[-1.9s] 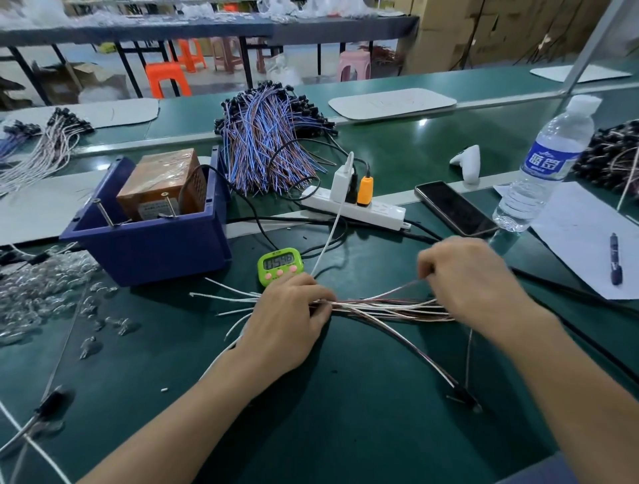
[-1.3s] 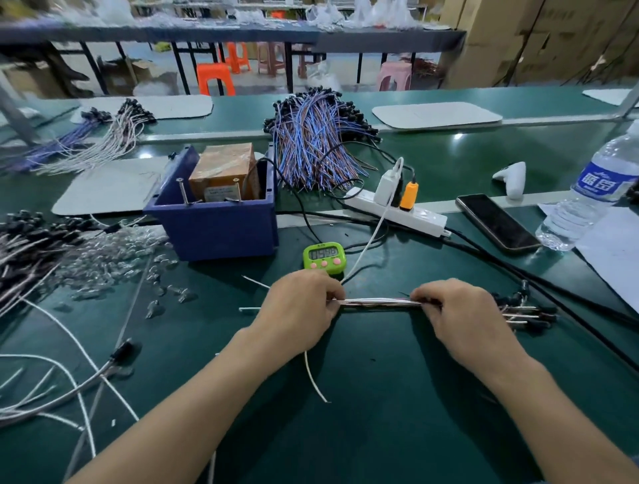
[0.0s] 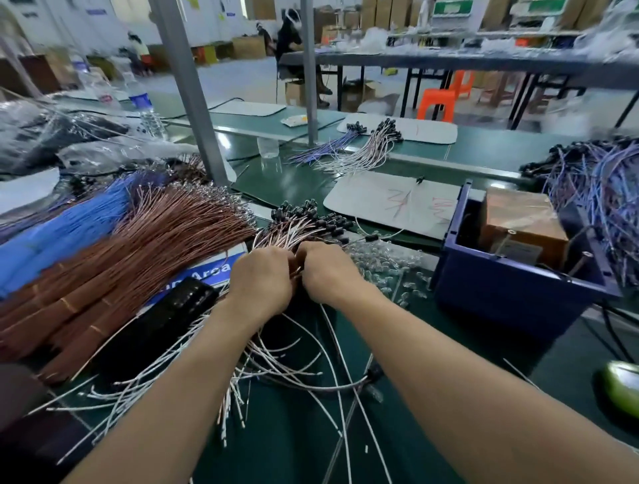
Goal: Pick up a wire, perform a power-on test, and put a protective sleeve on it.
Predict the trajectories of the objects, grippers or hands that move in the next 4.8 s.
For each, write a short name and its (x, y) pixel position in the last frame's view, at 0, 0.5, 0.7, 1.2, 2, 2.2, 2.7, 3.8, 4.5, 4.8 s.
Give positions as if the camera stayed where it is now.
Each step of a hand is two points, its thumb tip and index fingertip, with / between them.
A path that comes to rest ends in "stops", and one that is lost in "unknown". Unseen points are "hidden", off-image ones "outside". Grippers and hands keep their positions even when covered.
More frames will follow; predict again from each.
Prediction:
white and brown wire with black socket: (297, 267) (353, 266) (391, 306) (554, 403) (601, 402) outside outside outside (553, 414) (576, 465)
left hand: (295, 271)/(293, 266) (301, 282)/(307, 286) (304, 291)/(312, 298) (531, 395)/(529, 407) (459, 344)/(465, 346) (471, 361)/(487, 360) (481, 349)/(486, 346) (533, 411)/(532, 389) (570, 449)/(593, 464) outside/(555, 471)
right hand: (310, 273)/(298, 265) (404, 263)/(409, 273) (491, 338)/(511, 362) (567, 435)/(567, 356) (602, 409)/(595, 404) (556, 407)/(545, 361) (541, 374)/(536, 388) outside/(631, 437) (544, 232)/(516, 256) (608, 264)/(578, 287)

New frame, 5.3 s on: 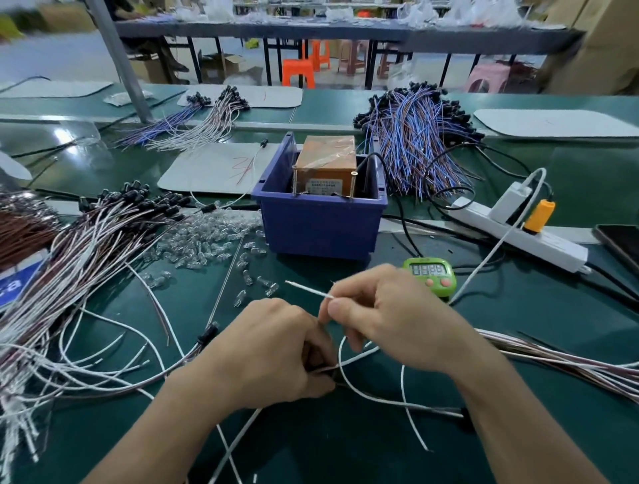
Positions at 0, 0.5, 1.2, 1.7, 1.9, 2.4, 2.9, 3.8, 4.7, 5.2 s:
white and brown wire with black socket: (359, 392) (379, 408) (372, 370) (369, 369) (360, 374) (310, 295) (306, 290) (297, 276) (297, 275) (304, 269)
small clear bulb: hidden hidden (474, 428) (459, 408) (456, 417) (263, 363) (256, 354) (254, 342) (253, 339) (264, 335)
left hand: (338, 381)/(344, 357) (348, 396)/(347, 382) (326, 302)/(325, 276) (341, 295)/(343, 282) (327, 280)/(334, 279) (278, 218)/(287, 228) (299, 207)/(313, 221) (282, 204)/(293, 214) (281, 203)/(288, 221) (281, 203)/(288, 220)
right hand: (330, 303)/(324, 324) (343, 287)/(341, 309) (355, 297)/(352, 311) (348, 280)/(346, 298) (337, 284)/(333, 300) (382, 223)/(366, 255) (398, 235)/(402, 255) (371, 193)/(379, 216) (379, 197)/(389, 223) (378, 207)/(379, 215)

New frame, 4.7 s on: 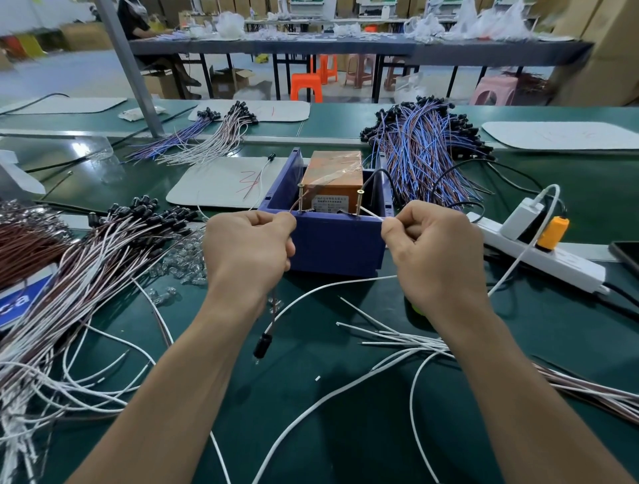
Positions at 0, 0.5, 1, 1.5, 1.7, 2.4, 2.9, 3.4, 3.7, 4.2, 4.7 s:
white and brown wire with black socket: (303, 295) (310, 289) (310, 288) (310, 291) (310, 296) (306, 298) (365, 288) (365, 298) (371, 311) (348, 280) (348, 273)
small clear bulb: (257, 361) (268, 358) (267, 357) (267, 361) (268, 365) (261, 369) (282, 367) hidden hidden hidden hidden
left hand: (287, 221)/(293, 240) (287, 222)/(293, 240) (284, 221)/(289, 237) (284, 224)/(293, 240) (282, 227)/(294, 237) (292, 232)/(296, 250) (352, 295)/(351, 252) (352, 313)/(347, 328) (366, 323)/(373, 324) (349, 295)/(346, 267) (351, 285)/(341, 268)
right hand: (386, 216)/(397, 243) (385, 226)/(386, 234) (389, 218)/(390, 230) (393, 221)/(395, 236) (394, 221)/(396, 235) (396, 222)/(398, 240) (394, 237)/(396, 249) (453, 245)/(456, 235) (406, 243)/(389, 205) (364, 286)/(359, 286) (352, 275)/(357, 290)

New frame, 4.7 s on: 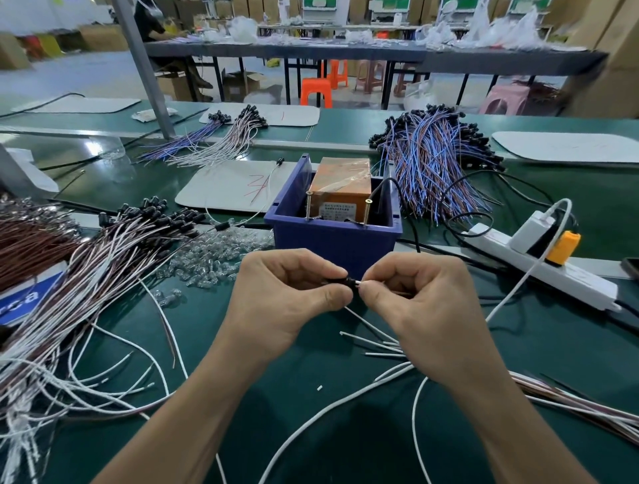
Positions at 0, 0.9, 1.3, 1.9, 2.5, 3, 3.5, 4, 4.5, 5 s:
white and brown wire with black socket: (353, 283) (343, 290) (338, 304) (340, 302) (341, 300) (359, 283) (373, 275) (341, 299) (345, 301) (321, 340)
small clear bulb: hidden hidden hidden hidden (273, 269) (336, 286) (335, 286) hidden hidden hidden
left hand: (356, 296)/(347, 278) (345, 273)/(339, 290) (342, 264)/(333, 314) (348, 268)/(314, 325) (277, 249)/(259, 289) (343, 308)/(343, 280) (349, 323)/(341, 277) (244, 271)/(239, 265) (251, 221)/(242, 228) (301, 347)/(303, 354)
right hand: (358, 285)/(363, 300) (343, 298)/(339, 309) (336, 297)/(328, 316) (332, 304)/(318, 314) (333, 304)/(343, 319) (338, 305)/(340, 302) (340, 293)/(341, 294) (319, 314)/(320, 321) (322, 314)/(324, 320) (314, 374)/(310, 380)

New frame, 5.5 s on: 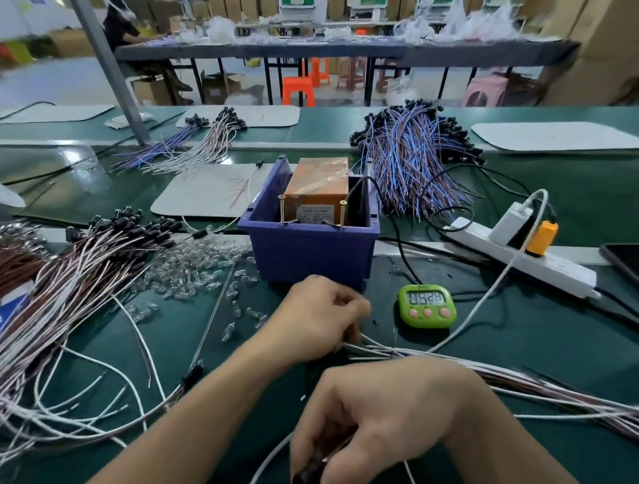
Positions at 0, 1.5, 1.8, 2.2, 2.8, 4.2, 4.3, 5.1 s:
white and brown wire with black socket: (313, 469) (308, 304) (303, 312) (306, 310) (311, 316) (314, 320) (314, 320) (317, 311)
small clear bulb: hidden (284, 305) (289, 305) (293, 305) (293, 314) (296, 321) (298, 321) (304, 311)
left hand: (366, 303)/(370, 315) (284, 289)/(286, 277) (300, 306)/(286, 278) (292, 297)/(291, 282) (295, 318)/(297, 302) (300, 328)/(299, 310) (302, 325)/(300, 309) (301, 321)/(301, 296)
right hand: (323, 458)/(299, 456) (305, 312)/(298, 311) (301, 324)/(295, 320) (300, 319)/(294, 307) (307, 326)/(298, 315) (311, 327)/(297, 322) (312, 327)/(298, 320) (318, 319)/(318, 312)

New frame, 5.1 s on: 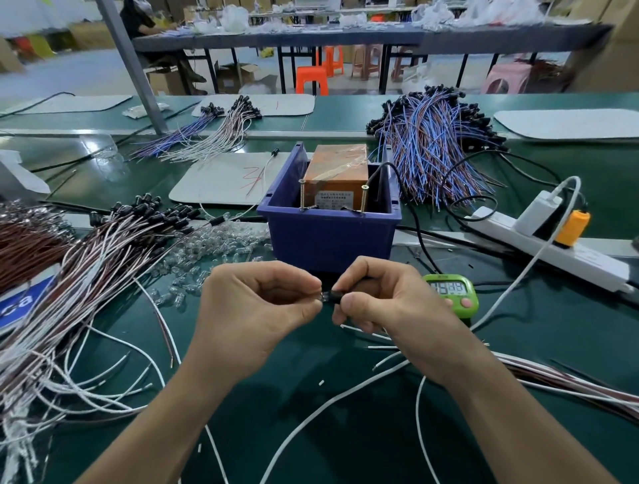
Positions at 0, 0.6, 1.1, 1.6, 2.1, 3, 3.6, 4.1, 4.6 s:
white and brown wire with black socket: (336, 296) (333, 303) (337, 301) (333, 303) (337, 297) (363, 277) (356, 295) (351, 296) (348, 293)
small clear bulb: (324, 296) (323, 303) (326, 303) (323, 304) (327, 296) (313, 271) (337, 296) stops
left hand: (321, 306)/(322, 281) (327, 314)/(326, 292) (323, 312)/(325, 291) (327, 312)/(325, 293) (332, 303)/(329, 283) (318, 283)/(308, 260) (334, 301)/(332, 284) (336, 299)/(337, 284) (340, 300)/(335, 280)
right hand: (337, 304)/(338, 297) (337, 309)/(336, 306) (342, 299)/(339, 306) (338, 296)/(337, 308) (335, 304)/(335, 296) (369, 283)/(355, 269) (362, 300)/(348, 283) (351, 309)/(340, 287) (344, 306)/(341, 283)

